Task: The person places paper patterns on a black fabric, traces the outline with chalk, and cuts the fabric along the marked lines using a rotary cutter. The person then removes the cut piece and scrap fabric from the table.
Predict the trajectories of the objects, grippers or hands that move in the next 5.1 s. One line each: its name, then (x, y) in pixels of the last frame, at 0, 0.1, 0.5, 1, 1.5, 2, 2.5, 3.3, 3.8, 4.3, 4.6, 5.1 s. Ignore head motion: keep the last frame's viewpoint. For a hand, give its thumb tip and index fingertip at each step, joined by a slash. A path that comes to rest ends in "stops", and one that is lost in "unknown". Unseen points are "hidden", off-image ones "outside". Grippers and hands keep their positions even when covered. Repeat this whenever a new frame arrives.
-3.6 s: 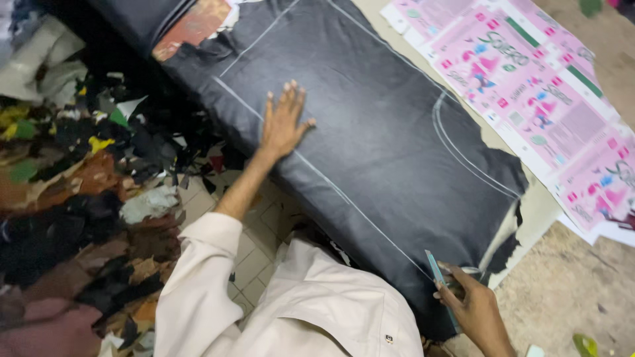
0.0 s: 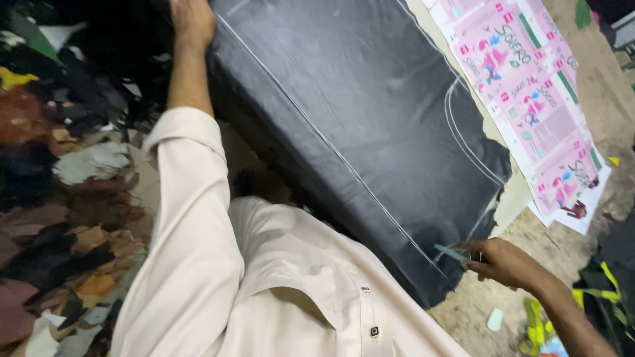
teal cutter knife: (453, 255) (439, 214) (345, 123) outside outside (248, 45) (212, 75) (395, 146) outside hidden hidden hidden
right hand: (462, 261)/(452, 239) (444, 233)/(443, 213) (343, 119)/(354, 107) outside outside (238, 45)/(260, 36) (202, 73)/(222, 62) (391, 147)/(400, 140) (385, 6)/outside outside outside (393, 30)/(392, 10)

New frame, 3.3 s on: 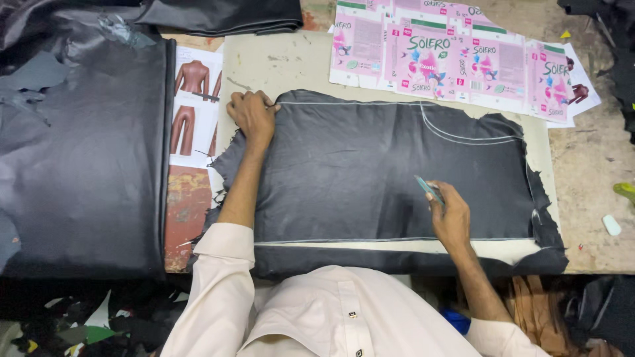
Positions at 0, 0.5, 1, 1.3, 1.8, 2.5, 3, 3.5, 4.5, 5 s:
teal cutter knife: (430, 190) (322, 106) hidden hidden hidden (385, 106) (412, 107) (445, 105) (429, 129) (418, 119)
left hand: (279, 106)/(266, 100) (268, 113)/(250, 96) (258, 111)/(240, 97) (255, 111)/(241, 94) (298, 101)/(288, 97) (281, 97)/(276, 98) (268, 95)/(265, 98) (252, 90)/(243, 89) (399, 117)/(395, 90) (412, 111)/(400, 85)
right hand: (428, 194)/(428, 183) (326, 112)/(322, 105) (278, 108)/(269, 102) (297, 111)/(286, 102) (338, 111)/(326, 102) (402, 117)/(385, 103) (428, 114)/(414, 105) (464, 116)/(447, 100) (429, 133)/(434, 126) (422, 123)/(423, 119)

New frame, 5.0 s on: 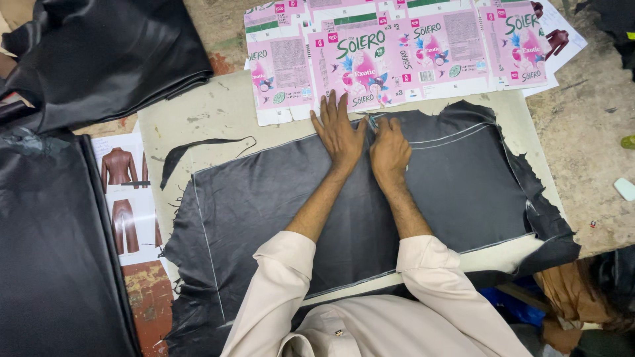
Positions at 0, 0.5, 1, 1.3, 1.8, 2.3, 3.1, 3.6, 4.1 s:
teal cutter knife: (374, 126) (394, 150) (406, 148) (427, 147) (477, 133) (517, 115) (492, 133) outside outside
chalk-outlined black leather panel: (355, 213) (355, 213) (355, 213) (355, 213) (355, 213) (355, 213) (358, 212) (371, 52) outside
left hand: (366, 118)/(343, 94) (366, 121)/(368, 115) (378, 128)/(370, 123) (377, 127)/(367, 126) (376, 130)/(367, 129) (378, 129)/(369, 128) (277, 183)/(269, 170) unknown
right hand: (379, 129)/(379, 124) (395, 149)/(393, 145) (413, 152)/(408, 148) (443, 152)/(427, 146) (497, 140)/(479, 132) (534, 115)/(517, 111) (480, 147)/(489, 131) (565, 15)/(580, 10) outside

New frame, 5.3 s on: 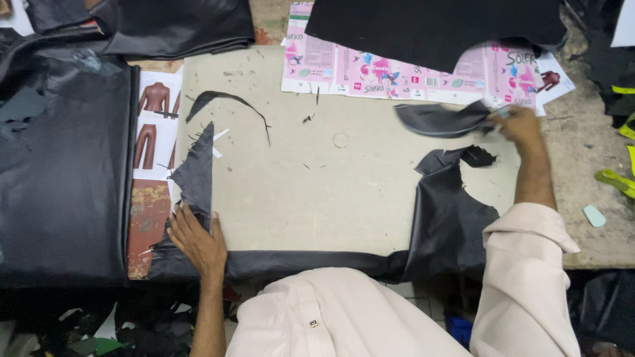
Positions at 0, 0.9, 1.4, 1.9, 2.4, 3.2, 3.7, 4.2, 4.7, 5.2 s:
teal cutter knife: (499, 116) (567, 212) stops
long ragged black leather offcut: (367, 265) (341, 265) (388, 165) (376, 164) (356, 163) (389, 164) (453, 176) (510, 142) outside (621, 1)
left hand: (217, 217)/(184, 206) (208, 208)/(198, 192) (178, 95)/(179, 85) (214, 144)/(169, 108) (192, 139)/(182, 112) (190, 144)/(188, 127) (364, 151)/(350, 131) (494, 168)/(493, 142) (461, 192)/(451, 164) (446, 221)/(426, 191)
right hand: (486, 112)/(489, 113) (440, 180)/(456, 171) (580, 112)/(619, 104) (475, 152)/(506, 135) (357, 140)/(390, 115) (471, 162)/(499, 143) (498, 211)/(510, 207) (498, 147)/(467, 148) (577, 11)/outside (545, 252)/(542, 230)

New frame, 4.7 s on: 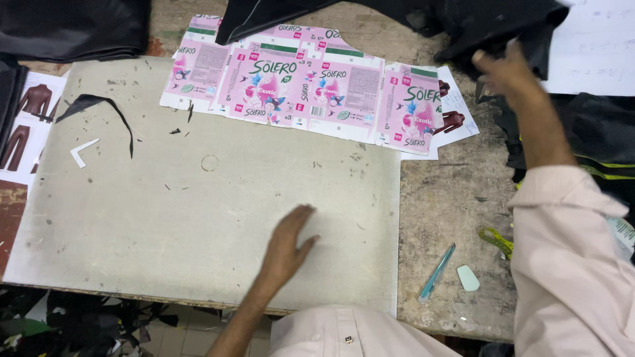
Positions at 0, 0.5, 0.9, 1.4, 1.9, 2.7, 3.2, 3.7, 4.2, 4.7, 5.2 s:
long ragged black leather offcut: (496, 30) (495, 51) hidden hidden hidden hidden hidden hidden hidden hidden hidden
whole black leather hide: outside outside outside outside outside outside (189, 308) (257, 226) (265, 230) (249, 228) (174, 295)
left hand: (318, 237)/(311, 206) (311, 264)/(292, 230) (294, 298)/(280, 263) outside outside outside outside (185, 246)/(172, 229) (158, 266)/(153, 247) (239, 354)/(259, 326) (49, 310)/(92, 279)
right hand: (469, 55)/(499, 33) (415, 312)/(415, 287) (391, 219)/(401, 194) (223, 335)/(205, 308) (222, 232)/(235, 207) (20, 247)/outside (337, 274)/(341, 268) (336, 307)/(336, 294) (278, 311)/(280, 310) (298, 259)/(283, 273) (228, 286)/(222, 275)

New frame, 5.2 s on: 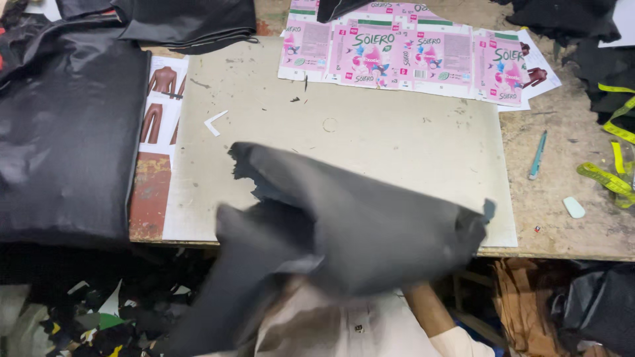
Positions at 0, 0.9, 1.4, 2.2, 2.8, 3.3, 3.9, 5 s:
chalk-outlined black leather panel: (342, 8) (342, 8) (342, 8) (342, 8) (342, 8) (342, 8) outside (351, 168)
whole black leather hide: (347, 228) (373, 77) (339, 169) (339, 184) (328, 166) stops
left hand: (273, 233)/(289, 212) (166, 40)/(148, 15) (213, 172)/(184, 152) (185, 233)/(162, 228) (297, 177)/(282, 152) (194, 175)/(170, 162) (192, 180)/(171, 168) (319, 204)/(327, 205)
right hand: (382, 222)/(370, 216) (549, 144)/(551, 116) (446, 215)/(443, 200) (462, 278)/(459, 260) (376, 177)/(368, 146) (430, 120)/(435, 99) (387, 6)/outside (376, 160)/(362, 145)

